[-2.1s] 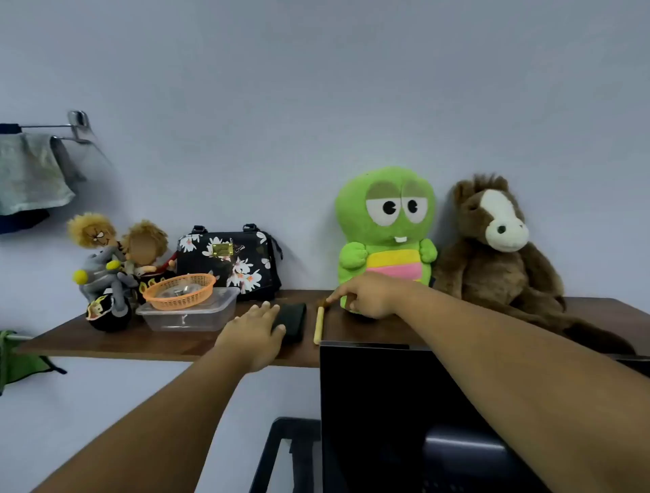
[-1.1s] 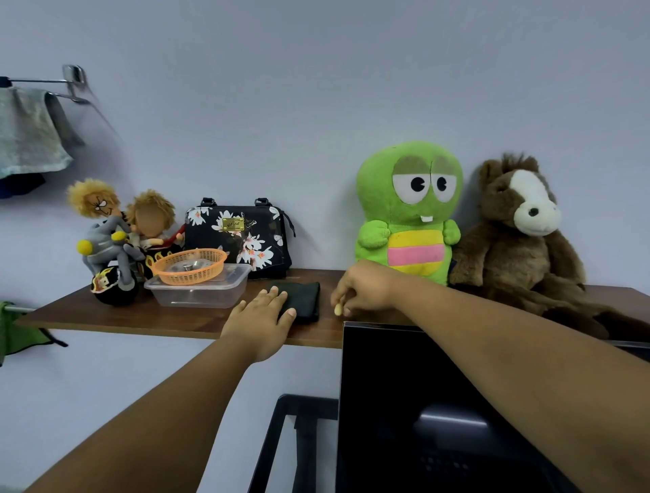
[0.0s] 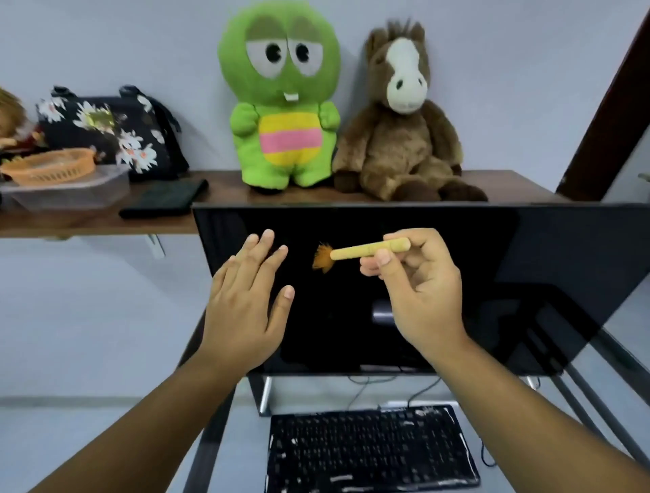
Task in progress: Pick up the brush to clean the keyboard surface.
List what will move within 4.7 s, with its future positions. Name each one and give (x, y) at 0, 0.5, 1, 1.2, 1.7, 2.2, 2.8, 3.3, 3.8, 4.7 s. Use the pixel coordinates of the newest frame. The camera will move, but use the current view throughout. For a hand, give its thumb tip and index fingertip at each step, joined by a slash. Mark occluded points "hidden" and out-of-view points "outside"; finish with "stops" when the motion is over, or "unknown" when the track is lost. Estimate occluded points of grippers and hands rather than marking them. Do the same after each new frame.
small wooden-handled brush: (363, 250) (405, 375) (344, 440) (330, 431) (309, 430) (313, 423) (332, 426) (341, 435) (365, 424) (414, 425)
left hand: (288, 286)/(283, 249) (314, 392)/(300, 357) (263, 446)/(251, 418) (258, 453)/(248, 423) (257, 470)/(252, 437) (257, 470)/(253, 436) (259, 465)/(252, 436) (299, 474)/(296, 437) (317, 479)/(311, 445) (355, 472)/(342, 436)
right hand: (383, 248)/(387, 239) (421, 371)/(427, 374) (360, 427)/(367, 437) (347, 423)/(352, 434) (326, 428)/(320, 428) (316, 425)/(320, 423) (338, 424)/(339, 422) (351, 437)/(349, 433) (375, 431)/(371, 426) (423, 436)/(420, 429)

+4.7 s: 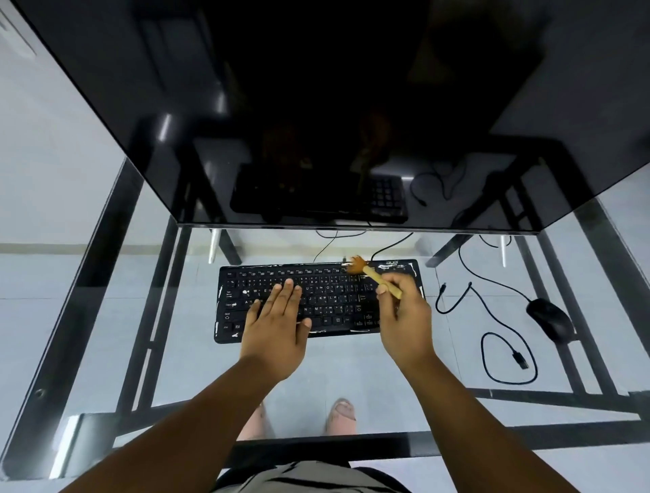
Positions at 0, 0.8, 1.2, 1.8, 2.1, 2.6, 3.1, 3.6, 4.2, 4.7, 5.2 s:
small wooden-handled brush: (375, 276) (419, 286) (428, 294) (410, 291) (398, 293) (336, 286) (296, 284) (293, 290) (265, 309) (255, 317) (303, 302)
left hand: (306, 317)/(297, 284) (339, 312)/(328, 280) (340, 313)/(328, 280) (335, 316)/(322, 283) (326, 317)/(314, 284) (277, 315)/(262, 282) (232, 324)/(208, 293) (236, 346)/(208, 296) (231, 350)/(207, 300) (228, 352)/(205, 302) (225, 340)/(200, 300)
right hand: (383, 286)/(381, 281) (429, 299)/(425, 294) (437, 302)/(435, 300) (419, 299)/(416, 295) (406, 300)/(405, 296) (338, 297)/(344, 289) (300, 287)/(301, 288) (296, 289)/(296, 292) (270, 305)/(270, 308) (264, 315)/(261, 316) (307, 306)/(305, 307)

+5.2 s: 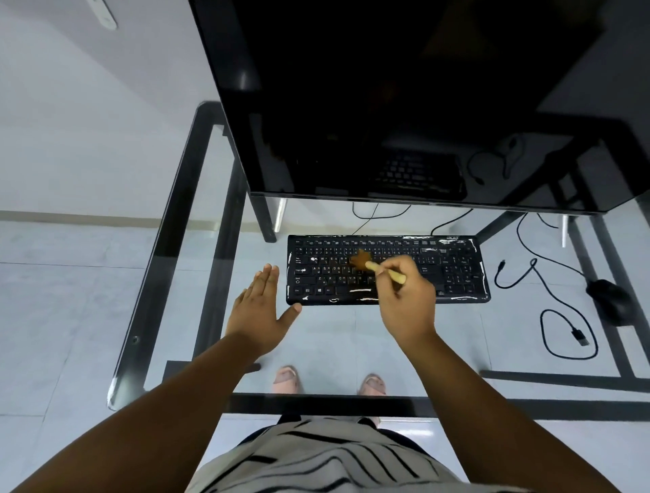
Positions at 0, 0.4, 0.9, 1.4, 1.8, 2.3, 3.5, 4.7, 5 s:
small wooden-handled brush: (378, 268) (392, 273) (432, 282) (420, 295) (449, 289) (465, 292) (502, 263) (367, 332) (374, 335)
left hand: (297, 301)/(272, 265) (321, 297)/(303, 262) (352, 303)/(337, 265) (363, 303)/(339, 265) (375, 301)/(346, 262) (404, 301)/(380, 260) (421, 299)/(399, 259) (334, 287)/(322, 258) (314, 238)/(300, 204)
right hand: (381, 272)/(380, 273) (398, 278)/(398, 278) (438, 287)/(437, 287) (433, 298)/(432, 298) (461, 292)/(460, 291) (480, 296)/(478, 295) (510, 271)/(508, 270) (388, 338)/(380, 328) (388, 280)/(383, 252)

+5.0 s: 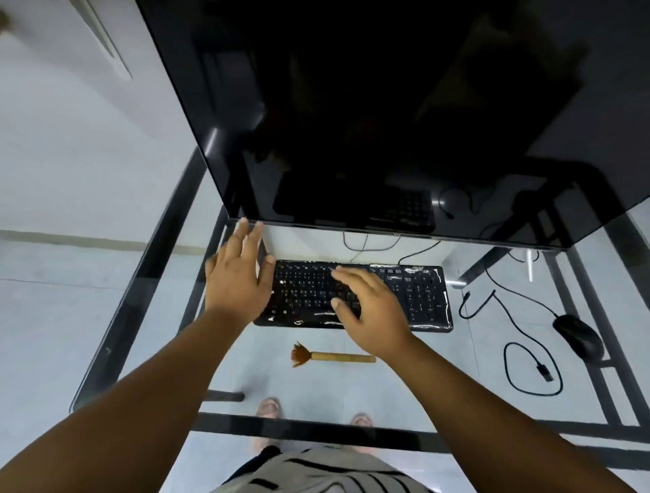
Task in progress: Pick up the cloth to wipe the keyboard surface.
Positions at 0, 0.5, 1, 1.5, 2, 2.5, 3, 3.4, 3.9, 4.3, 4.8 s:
dark folded cloth: hidden outside outside outside outside outside (286, 19) (326, 249) (331, 271) (325, 260) (296, 257)
left hand: (269, 255)/(259, 224) (69, 38)/outside outside outside outside outside (167, 48)/outside (249, 226)/(242, 193) (244, 273)/(235, 253) (243, 285)/(239, 262) (251, 296)/(239, 266)
right hand: (336, 297)/(335, 271) (230, 67)/(221, 12) outside outside outside outside (322, 5)/outside (335, 242)/(327, 233) (325, 279)/(331, 260) (332, 272)/(326, 251) (304, 265)/(297, 247)

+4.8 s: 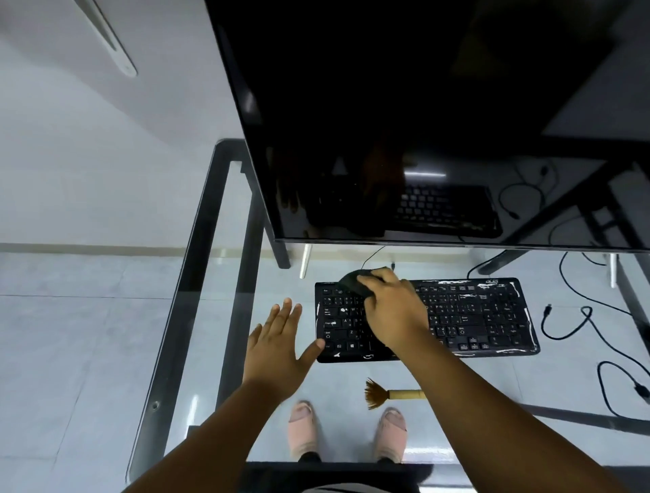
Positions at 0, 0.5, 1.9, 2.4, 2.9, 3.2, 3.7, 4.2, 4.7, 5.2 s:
dark folded cloth: (359, 285) (346, 282) (349, 288) (352, 306) (325, 316) (324, 308) (325, 321) (324, 339) (334, 344) (333, 349)
left hand: (318, 337)/(295, 299) (329, 328)/(299, 291) (316, 325)/(301, 290) (291, 312)/(315, 277) (284, 313)/(314, 278) (282, 310)/(314, 277) (280, 307)/(313, 276) (279, 307)/(313, 276) (286, 306)/(312, 277) (295, 304)/(313, 278)
right hand: (371, 295)/(358, 273) (358, 294)/(342, 271) (362, 294)/(341, 282) (371, 324)/(345, 306) (338, 332)/(313, 320) (336, 323)/(314, 302) (337, 327)/(310, 317) (337, 339)/(310, 344) (350, 339)/(320, 351) (349, 347)/(322, 359)

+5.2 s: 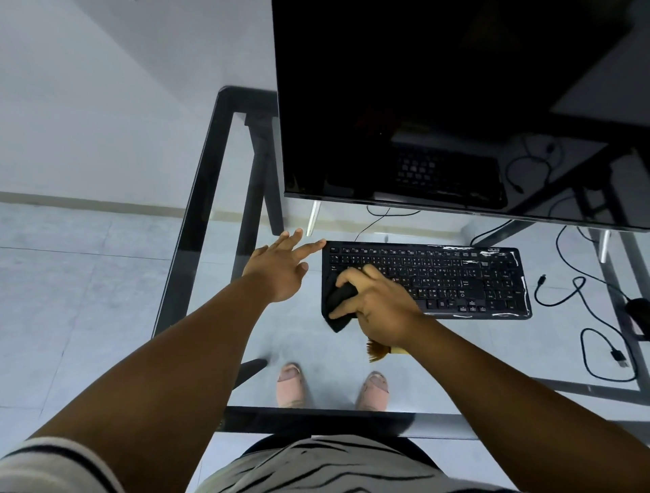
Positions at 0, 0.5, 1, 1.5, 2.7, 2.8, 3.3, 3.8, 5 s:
dark folded cloth: (340, 305) (343, 306) (369, 300) (364, 300) (394, 303) (391, 305) (372, 305) (380, 309) (421, 323)
left hand: (303, 260)/(322, 235) (310, 264)/(323, 236) (327, 299)/(319, 255) (329, 311)/(320, 252) (327, 310)/(320, 254) (334, 309)/(325, 256) (335, 317)/(326, 260) (321, 316)/(322, 265) (372, 320)/(360, 242)
right hand: (357, 303)/(329, 314) (363, 305)/(334, 317) (385, 314)/(360, 299) (377, 308)/(355, 313) (410, 310)/(386, 310) (409, 317)/(385, 316) (384, 312)/(361, 314) (392, 319)/(373, 324) (428, 337)/(411, 316)

